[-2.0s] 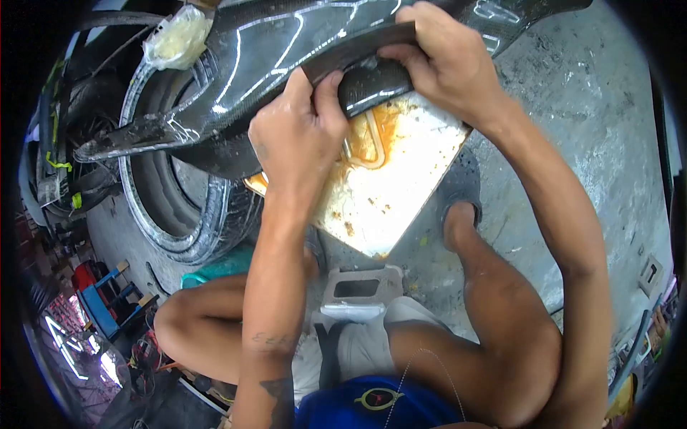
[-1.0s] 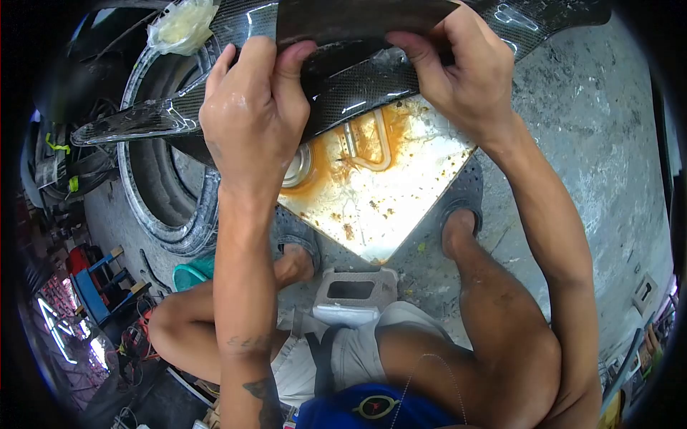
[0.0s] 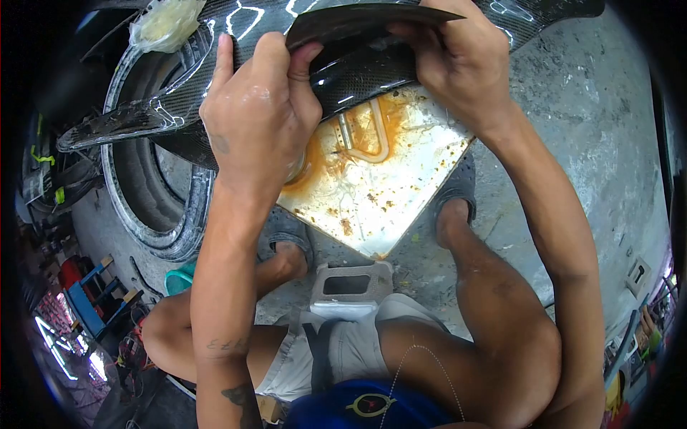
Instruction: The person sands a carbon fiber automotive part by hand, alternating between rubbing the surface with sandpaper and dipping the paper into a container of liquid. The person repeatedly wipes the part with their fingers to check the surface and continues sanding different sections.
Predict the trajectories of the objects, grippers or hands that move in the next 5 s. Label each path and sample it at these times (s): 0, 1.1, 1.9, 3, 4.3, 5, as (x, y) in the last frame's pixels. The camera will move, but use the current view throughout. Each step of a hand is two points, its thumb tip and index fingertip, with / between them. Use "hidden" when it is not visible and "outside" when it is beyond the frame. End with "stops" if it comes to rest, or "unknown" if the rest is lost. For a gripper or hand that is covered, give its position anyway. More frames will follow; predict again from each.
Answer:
dark rectangular sanding sheet: (367, 19) (359, 37) (340, 6) (350, 19) (228, 50) (589, 36)
left hand: (314, 44)/(290, 61) (319, 57)/(303, 75) (291, 39)/(267, 70) (269, 34)/(251, 44) (159, 104)/(148, 78) (331, 59)/(395, 36)
right hand: (409, 26)/(408, 8) (424, 38)/(416, 26) (401, 12)/outside (376, 31)/(395, 6) (310, 26)/outside (598, 39)/(598, 37)

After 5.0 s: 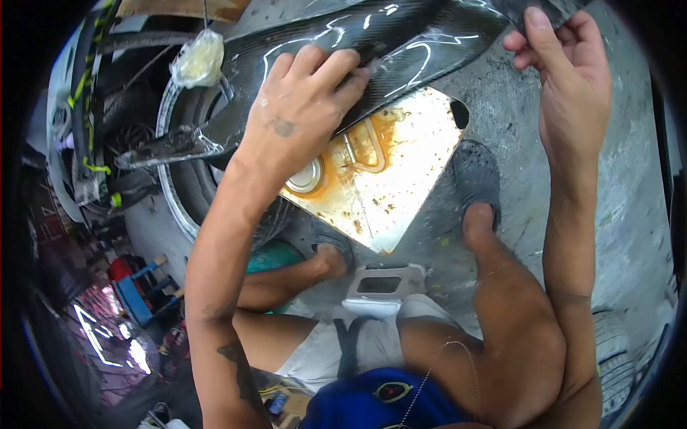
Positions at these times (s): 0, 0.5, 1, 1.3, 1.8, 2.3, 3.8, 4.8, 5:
dark rectangular sanding sheet: (526, 9) hidden hidden hidden (398, 17) (400, 17) (394, 30) (395, 39) (404, 32)
left hand: (323, 96)/(367, 67) (351, 52)/(373, 48) (351, 70)/(376, 64) (366, 46)/(382, 42) (286, 125)/(288, 114) (302, 118)/(310, 132) (342, 198)/(338, 207) (350, 154)/(339, 179) (360, 108)/(347, 106)
right hand: (533, 8)/(539, 6) (548, 26)/(546, 20) (550, 29)/(550, 25) (523, 31)/(530, 25) (470, 16)/(481, 7) (467, 18)/(484, 11) (462, 30)/(471, 24) (450, 27)/(441, 19) (477, 26)/(474, 11)

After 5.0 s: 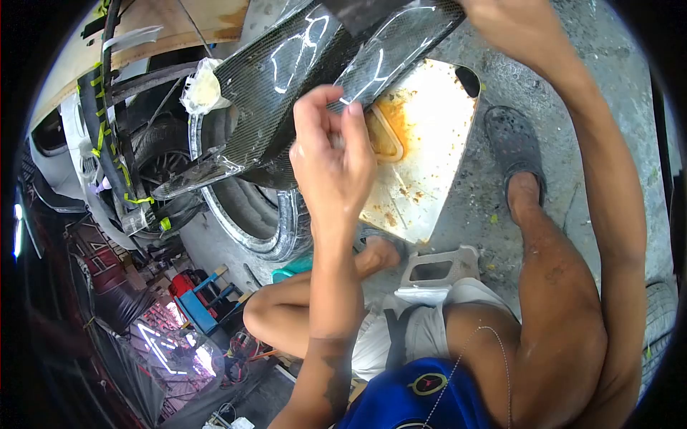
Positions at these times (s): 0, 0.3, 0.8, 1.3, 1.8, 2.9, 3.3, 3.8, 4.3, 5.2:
dark rectangular sanding sheet: (367, 11) outside outside hidden hidden (346, 34) (320, 47) (325, 40) (307, 59) (316, 48)
left hand: (355, 101)/(343, 101) (363, 56)/(354, 60) (363, 53)/(353, 58) (417, 135)/(417, 135) (395, 187)/(396, 176) (427, 213)/(431, 202) (432, 221)/(435, 208) (428, 221)/(437, 204) (439, 233)/(454, 220) (282, 85)/(270, 91)
right hand: outside outside outside outside outside (385, 43)/outside (354, 57)/outside (356, 52)/outside (353, 61)/outside (347, 54)/(344, 30)

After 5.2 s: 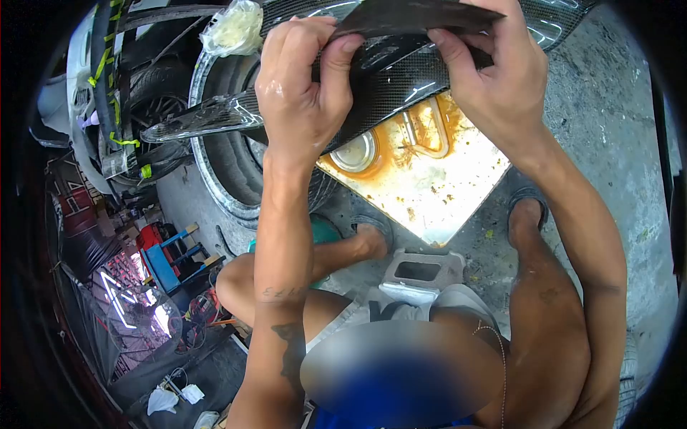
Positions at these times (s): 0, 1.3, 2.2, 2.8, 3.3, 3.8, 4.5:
dark rectangular sanding sheet: (413, 16) (387, 37) (371, 45) (375, 46) (379, 49) (247, 109) (277, 119)
left hand: (353, 39)/(337, 41) (352, 62)/(339, 57) (356, 66)/(339, 65) (358, 66)/(346, 71) (298, 109)/(274, 117) (262, 135)/(246, 123) (268, 134)/(267, 137)
right hand: (441, 36)/(457, 14) (444, 38)/(428, 19) (431, 33)/(413, 16) (445, 37)/(429, 33) (406, 79)/(401, 54) (271, 95)/(251, 85) (311, 102)/(280, 117)

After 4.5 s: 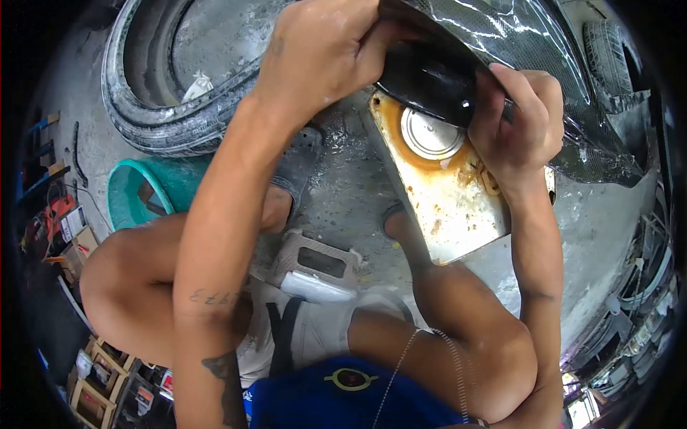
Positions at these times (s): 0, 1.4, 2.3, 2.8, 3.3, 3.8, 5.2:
dark rectangular sanding sheet: (440, 38) (459, 35) (480, 39) (452, 34) (437, 33) (447, 24) (590, 15)
left hand: (369, 24)/(371, 27) (400, 31)/(363, 24) (407, 10)/(374, 9) (391, 20)/(368, 16) (385, 27)/(365, 22) (387, 21)/(364, 13) (426, 124)/(429, 119)
right hand: (488, 75)/(490, 63) (469, 70)/(477, 70) (489, 69)/(498, 69) (482, 84)/(475, 63) (473, 75)/(470, 71) (463, 64)/(468, 59) (612, 75)/(619, 79)

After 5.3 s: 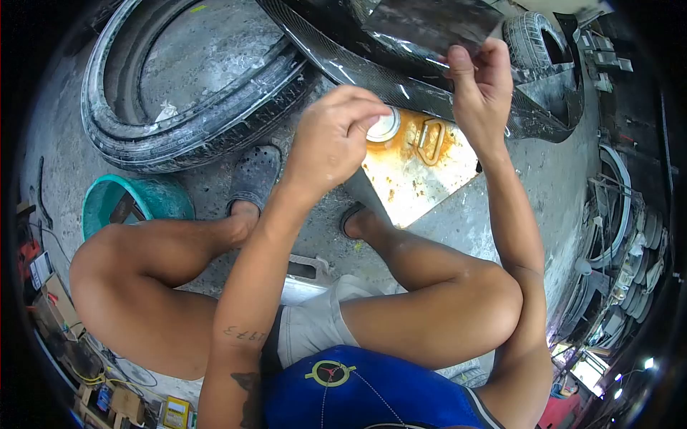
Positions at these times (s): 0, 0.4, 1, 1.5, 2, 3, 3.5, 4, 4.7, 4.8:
dark rectangular sanding sheet: (433, 24) (438, 21) (463, 24) (441, 23) (435, 29) (452, 39) (424, 37) (408, 48) (405, 57) (407, 56)
left hand: (381, 109)/(387, 86) (411, 118)/(425, 103) (373, 57)/(366, 43) (366, 51)/(361, 48) (421, 182)/(434, 177) (412, 169)/(436, 163) (422, 196)/(431, 195) (440, 241)/(458, 233) (426, 186)/(433, 177) (403, 123)/(402, 110)
right hand: (447, 48)/(461, 48) (469, 36)/(473, 34) (495, 36)/(496, 40) (474, 38)/(478, 42) (463, 36)/(463, 41) (482, 52)/(484, 54) (442, 62)/(451, 55) (424, 63)/(448, 58) (427, 69)/(439, 57) (423, 69)/(437, 61)

